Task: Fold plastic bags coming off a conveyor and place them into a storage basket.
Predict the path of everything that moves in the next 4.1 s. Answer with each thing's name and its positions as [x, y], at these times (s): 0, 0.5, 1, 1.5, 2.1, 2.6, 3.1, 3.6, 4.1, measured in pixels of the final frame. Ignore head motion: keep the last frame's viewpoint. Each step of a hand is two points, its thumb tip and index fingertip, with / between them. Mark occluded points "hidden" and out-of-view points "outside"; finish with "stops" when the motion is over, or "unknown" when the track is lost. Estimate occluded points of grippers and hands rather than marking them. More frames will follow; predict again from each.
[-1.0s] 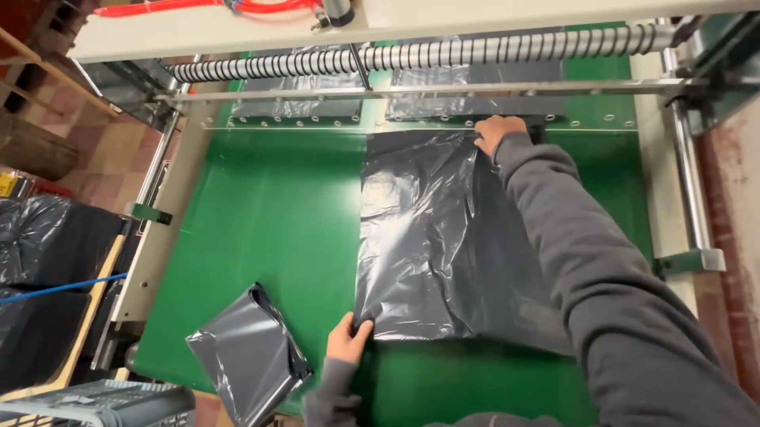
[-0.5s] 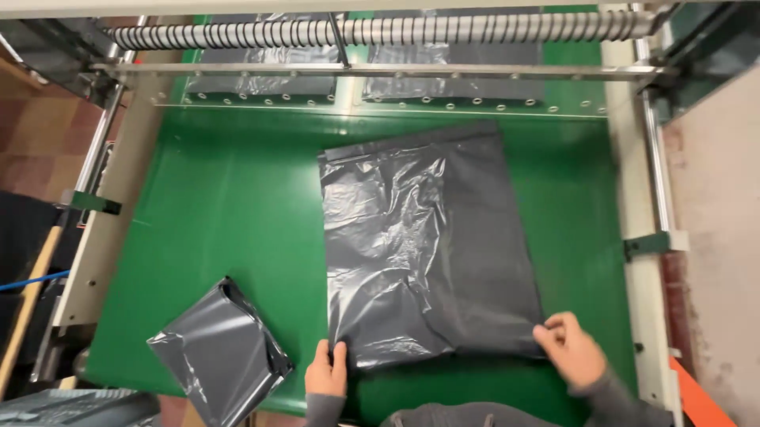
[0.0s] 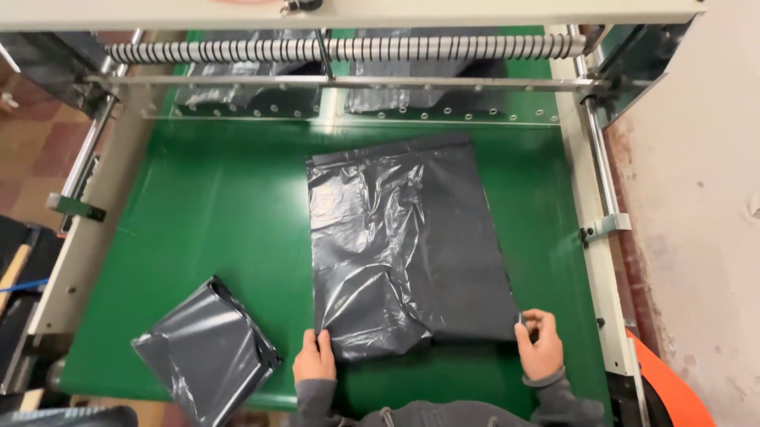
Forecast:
black plastic bag: [406, 249] [400, 267] [406, 268] [412, 328] [444, 359] [469, 359] [429, 395] [272, 380] outside
folded black plastic bag: [208, 350] [208, 350] [208, 350] [208, 350] [208, 350] [208, 350] [208, 350] [211, 385] outside
left hand: [325, 334]/[319, 338] [402, 298]/[383, 263] [365, 240]/[387, 233] [300, 286]/[312, 285] [428, 426]/[436, 416] [408, 350]/[395, 353] outside/[317, 418] [237, 345]/[225, 330] outside
right hand: [521, 328]/[529, 315] [467, 223]/[472, 195] [436, 185]/[436, 168] [498, 368]/[485, 361] outside [521, 400]/[509, 397] [476, 372]/[478, 343] [306, 405]/[326, 373] outside/[191, 421]

